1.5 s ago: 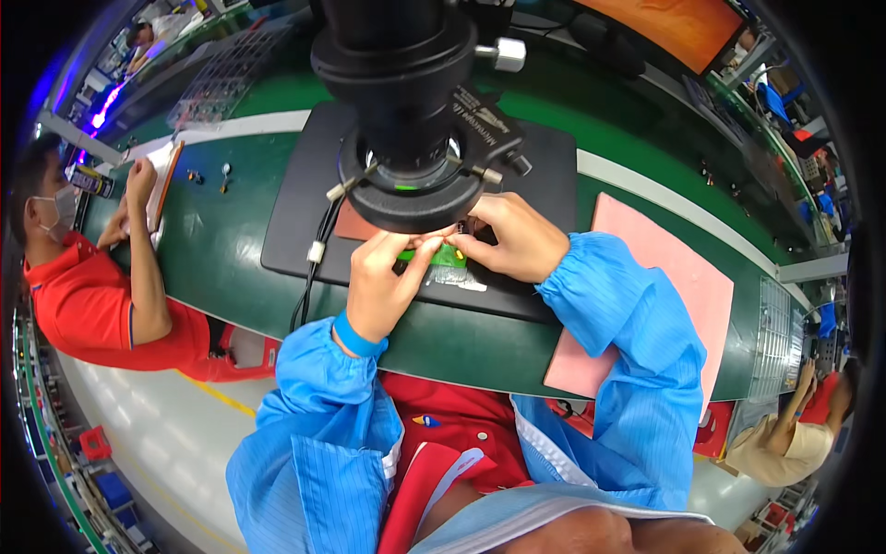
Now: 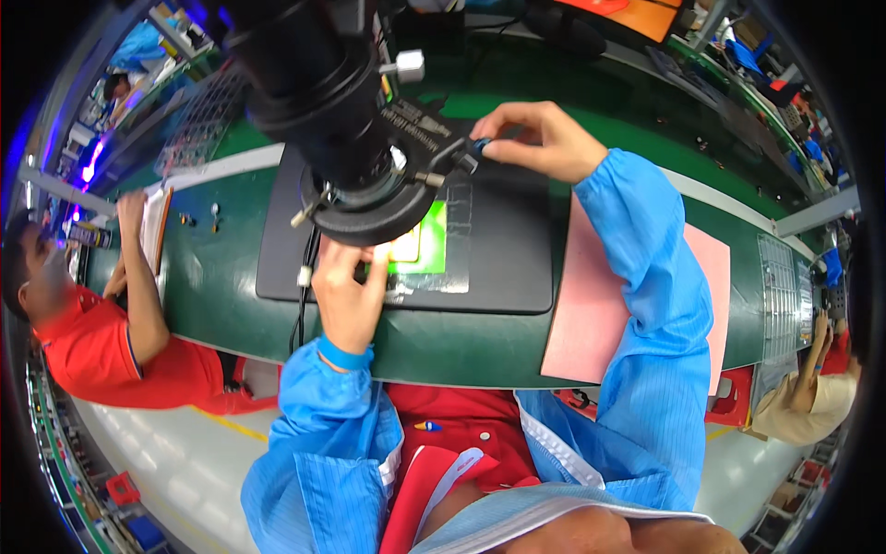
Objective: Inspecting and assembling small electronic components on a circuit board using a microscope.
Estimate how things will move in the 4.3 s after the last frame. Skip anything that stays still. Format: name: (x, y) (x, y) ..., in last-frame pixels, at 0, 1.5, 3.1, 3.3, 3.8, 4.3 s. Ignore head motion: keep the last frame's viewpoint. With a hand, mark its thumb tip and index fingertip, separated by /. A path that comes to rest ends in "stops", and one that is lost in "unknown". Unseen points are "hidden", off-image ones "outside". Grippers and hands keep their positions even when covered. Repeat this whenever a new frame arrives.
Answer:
small earbud circuit assembly: (377, 249) (212, 207) (212, 207) hidden hidden hidden
small earbud circuit assembly: (479, 145) (404, 247) (406, 246) (285, 223) (203, 224) hidden
small earbud circuit assembly: hidden (634, 107) (574, 98) (491, 131) (422, 247) (408, 244)
left hand: (382, 250)/(373, 248) (398, 256)/(394, 243) (384, 253)/(377, 243) (276, 220)/(274, 218) (411, 264)/(406, 237) (396, 251)/(390, 239)
right hand: (488, 151)/(485, 141) (414, 247)/(396, 229) (577, 106)/(574, 100) (498, 131)/(499, 130) (425, 239)/(424, 235) (417, 252)/(407, 227)

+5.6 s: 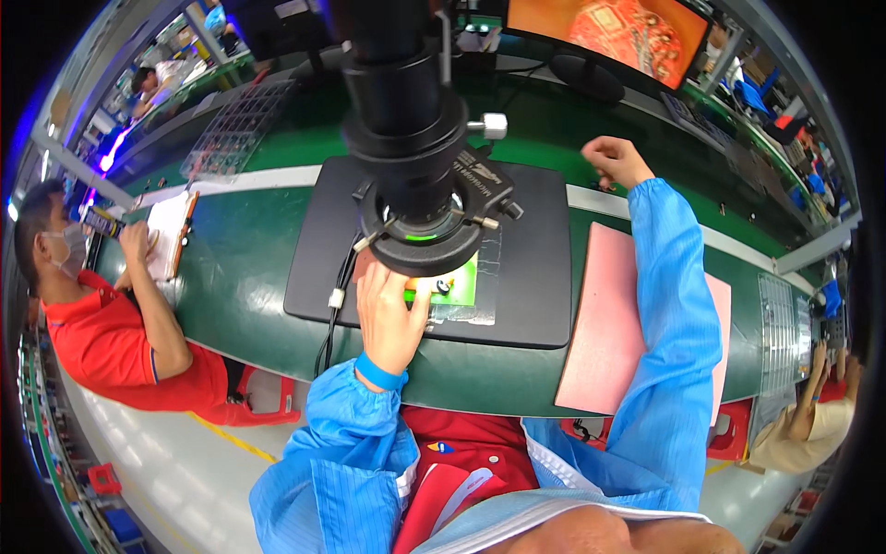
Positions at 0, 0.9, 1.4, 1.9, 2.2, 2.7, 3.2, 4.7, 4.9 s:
small earbud circuit assembly: (440, 284) (229, 231) stops
small earbud circuit assembly: hidden (463, 272) (422, 275) (416, 277) (413, 281) (390, 266) (367, 249) (251, 215) (251, 215)
small earbud circuit assembly: hidden (581, 177) (581, 177) (572, 165) (547, 170) (482, 245) (472, 269) (434, 276) (429, 279)
small earbud circuit assembly: hidden hidden (719, 202) (719, 202) (719, 202) (719, 202) hidden (668, 181) (651, 167)
left hand: (423, 283)/(417, 272) (460, 283)/(452, 269) (427, 277)/(423, 266) (423, 282)/(416, 272) (421, 281)/(417, 272) (428, 284)/(421, 271) (373, 254)/(367, 240) (434, 283)/(420, 274) (431, 284)/(417, 277)
right hand: (584, 154)/(585, 156) (466, 259)/(463, 255) (487, 211)/(481, 186) (585, 168)/(585, 166) (549, 154)/(543, 157) (483, 246)/(472, 239) (471, 261)/(469, 255) (671, 191)/(667, 175) (654, 178)/(649, 167)

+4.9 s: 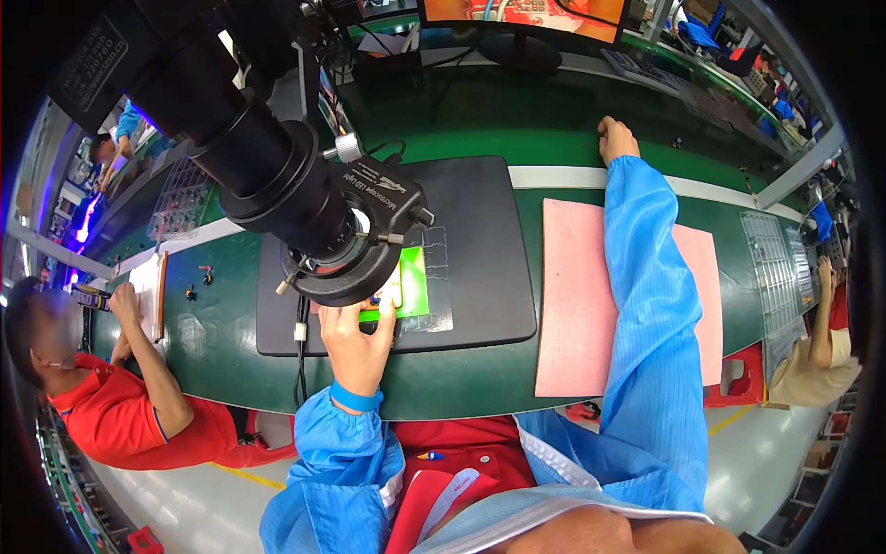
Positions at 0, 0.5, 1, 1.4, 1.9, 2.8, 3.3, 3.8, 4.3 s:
small earbud circuit assembly: (377, 301) (379, 299) (284, 296) (224, 294) (224, 294) (224, 294) (224, 294) hidden hidden
small earbud circuit assembly: (602, 129) (435, 246) (375, 297) (381, 306) (394, 290) (366, 305) (366, 305) (247, 290) (207, 293)
small earbud circuit assembly: (677, 141) (677, 141) (677, 141) (677, 141) (677, 141) (677, 141) (619, 127) (511, 141) (379, 303)
left hand: (386, 302)/(371, 298) (387, 301)/(371, 294) (267, 283)/(254, 267) (384, 303)/(374, 298) (381, 302)/(373, 288) (378, 302)/(366, 291) (383, 301)/(368, 292) (252, 283)/(239, 272) (402, 313)/(391, 286)
right hand: (607, 139)/(599, 129) (436, 230)/(427, 223) (402, 284)/(398, 270) (397, 288)/(386, 270) (405, 290)/(404, 278) (563, 109)/(571, 93) (621, 138)/(620, 131) (544, 115)/(538, 105) (412, 291)/(401, 273)

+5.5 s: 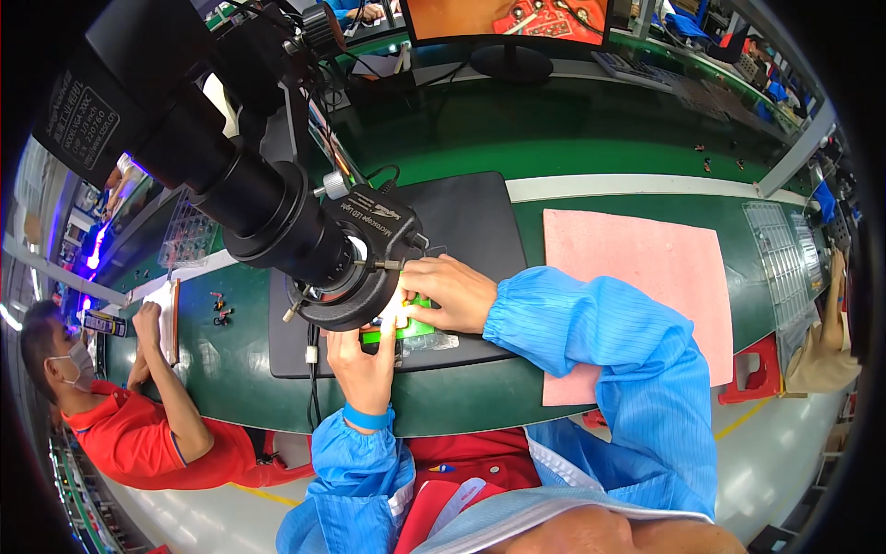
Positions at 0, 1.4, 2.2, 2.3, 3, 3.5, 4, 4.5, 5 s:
small earbud circuit assembly: (699, 147) (699, 147) (699, 147) (699, 147) (699, 147) (699, 147) (652, 145) (631, 142) (616, 134)
left hand: (388, 322)/(369, 311) (543, 459)/(555, 474) (509, 483)/(479, 488) (524, 482)/(502, 482) (469, 476)/(479, 489) (455, 483)/(419, 468) (447, 356)/(447, 353) (421, 342)/(419, 336) (400, 331)/(398, 328)
right hand: (411, 312)/(412, 299) (418, 273)/(419, 261) (417, 268)/(410, 255) (423, 265)/(418, 253) (416, 264)/(418, 254) (461, 175)/(460, 162) (655, 155)/(652, 138) (634, 141)/(632, 138) (614, 131)/(618, 128)

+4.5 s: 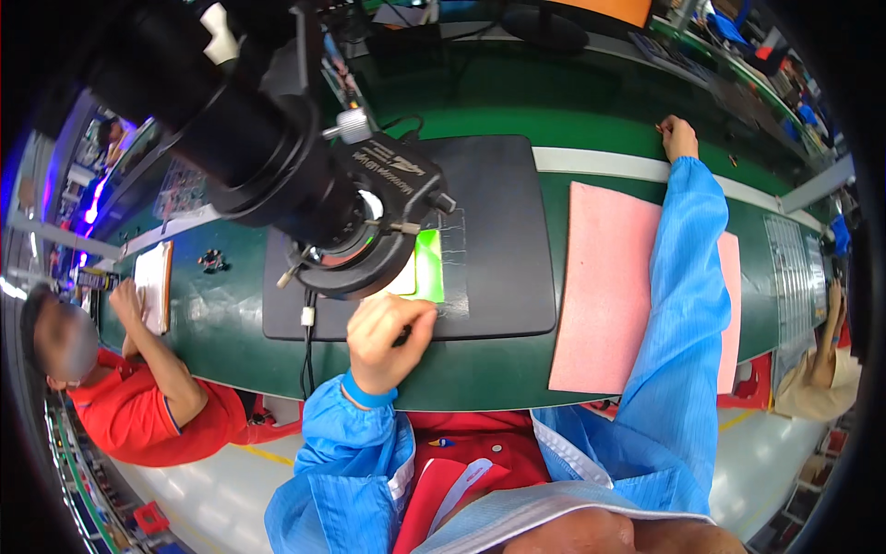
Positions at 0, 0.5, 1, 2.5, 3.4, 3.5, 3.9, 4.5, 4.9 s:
small earbud circuit assembly: (660, 127) (647, 117) (400, 242) (398, 277) (204, 274) (204, 274) hidden hidden hidden
small earbud circuit assembly: hidden hidden hidden hidden (427, 259) (416, 275) stops
left hand: (427, 312)/(425, 307) (404, 298)/(402, 295) (389, 294)/(381, 283) (385, 290)/(375, 281) (365, 297)/(351, 274) (415, 294)/(388, 267) (398, 279)/(390, 270) (398, 280)/(393, 280) (390, 285)/(387, 279)
right hand: (662, 127)/(660, 124) (643, 113)/(647, 111) (444, 192)/(443, 195) (420, 262)/(420, 250) (422, 261)/(420, 251) (420, 269)/(414, 254) (412, 281)/(406, 257) (417, 270)/(416, 252) (418, 291)/(408, 265)

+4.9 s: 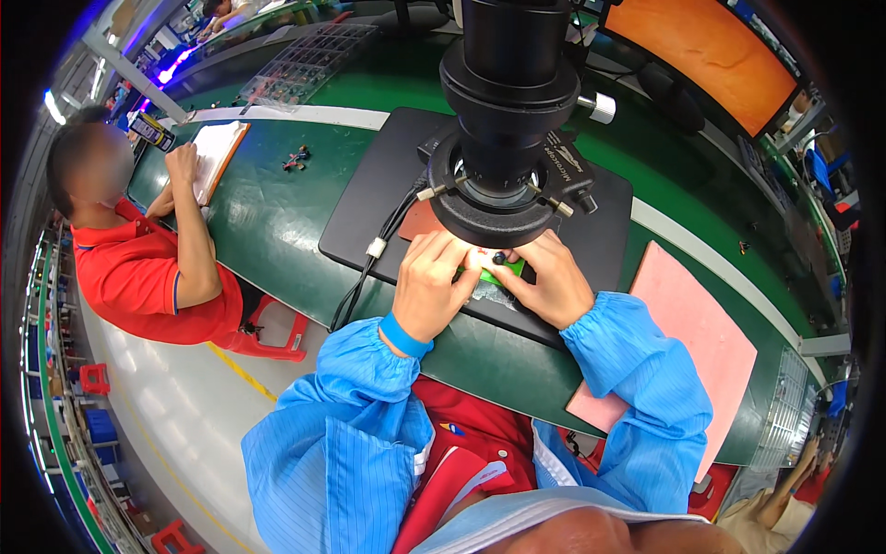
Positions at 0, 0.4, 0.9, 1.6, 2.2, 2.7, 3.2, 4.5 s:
small earbud circuit assembly: (496, 258) (488, 263) (481, 260) (472, 256) (304, 146) (304, 146) (304, 146) hidden
small earbud circuit assembly: (743, 245) (743, 245) (743, 245) (715, 217) (557, 217) (501, 264) (509, 253) (379, 195)
left hand: (476, 254)/(477, 247) (464, 256)/(467, 249) (461, 257)/(464, 244) (452, 251)/(449, 237) (361, 201)/(356, 185) (480, 263)/(480, 250) (467, 262)/(464, 242) (361, 190)/(362, 182)
right hand: (496, 271)/(499, 244) (493, 277)/(491, 253) (491, 273)/(491, 254) (710, 220)/(712, 215) (536, 219)/(535, 206) (495, 264)/(484, 248) (505, 246)/(497, 225) (623, 167)/(615, 167)

